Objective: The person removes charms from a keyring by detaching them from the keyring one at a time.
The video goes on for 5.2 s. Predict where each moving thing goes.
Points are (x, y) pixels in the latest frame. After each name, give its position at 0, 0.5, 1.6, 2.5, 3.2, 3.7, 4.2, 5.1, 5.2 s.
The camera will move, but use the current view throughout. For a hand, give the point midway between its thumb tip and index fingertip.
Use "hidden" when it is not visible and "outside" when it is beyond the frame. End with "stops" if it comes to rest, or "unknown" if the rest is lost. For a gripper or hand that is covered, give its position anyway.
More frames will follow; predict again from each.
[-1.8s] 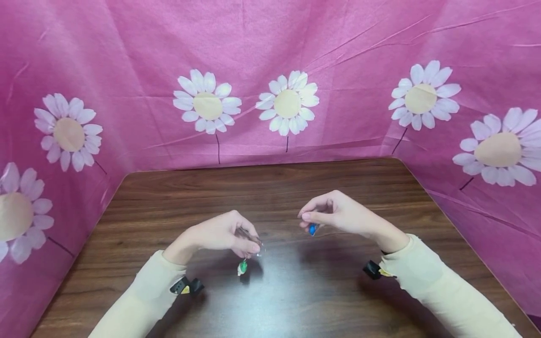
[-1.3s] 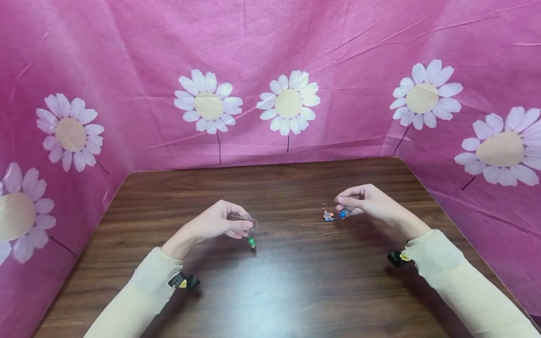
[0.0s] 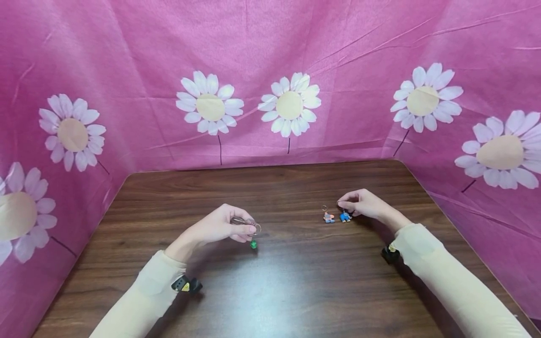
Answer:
green and white figure charm: (254, 244) (257, 243) (255, 239) (271, 239) (285, 236) (291, 230) (294, 230) (290, 235) (290, 235)
keyring with silver key: (252, 226) (254, 224) (253, 220) (265, 208) (264, 212) (265, 212) (263, 213) (265, 220) (266, 217)
left hand: (261, 232) (263, 230) (262, 225) (274, 213) (273, 213) (270, 217) (267, 219) (272, 229) (273, 227)
right hand: (345, 206) (345, 206) (343, 190) (272, 237) (276, 226) stops

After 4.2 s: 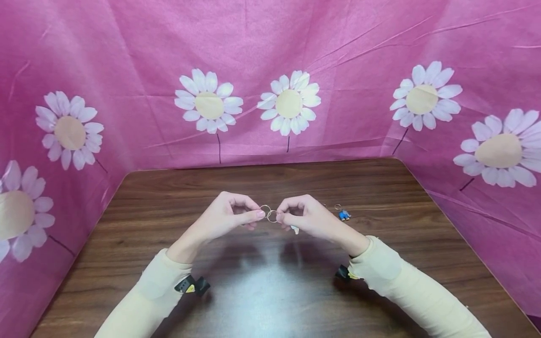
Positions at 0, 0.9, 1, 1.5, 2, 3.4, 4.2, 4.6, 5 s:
green and white figure charm: (294, 228) (289, 234) (289, 234) (293, 240) (298, 242) (304, 239) stops
keyring with silver key: (263, 211) (265, 218) (266, 216) (265, 226) (267, 230) (266, 227) (270, 236) (268, 221) (270, 227)
left hand: (267, 217) (272, 228) (273, 226) (271, 237) (270, 240) (275, 232) (276, 242) (277, 226) (277, 232)
right hand: (282, 222) (278, 225) (279, 224) (278, 233) (282, 235) (281, 231) (279, 229) (284, 226) (284, 227)

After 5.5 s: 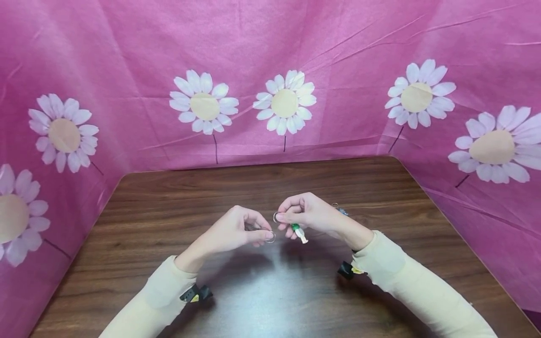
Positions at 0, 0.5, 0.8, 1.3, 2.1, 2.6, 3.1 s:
green and white figure charm: (298, 231) (300, 226) (322, 215) (360, 215) stops
keyring with silver key: (269, 237) (264, 229) (252, 232) (223, 235) (214, 231) stops
left hand: (277, 239) (268, 234) (255, 237) (230, 229) (221, 228) stops
right hand: (282, 221) (297, 214) (323, 203) (360, 198) (362, 199) (356, 203) (355, 202)

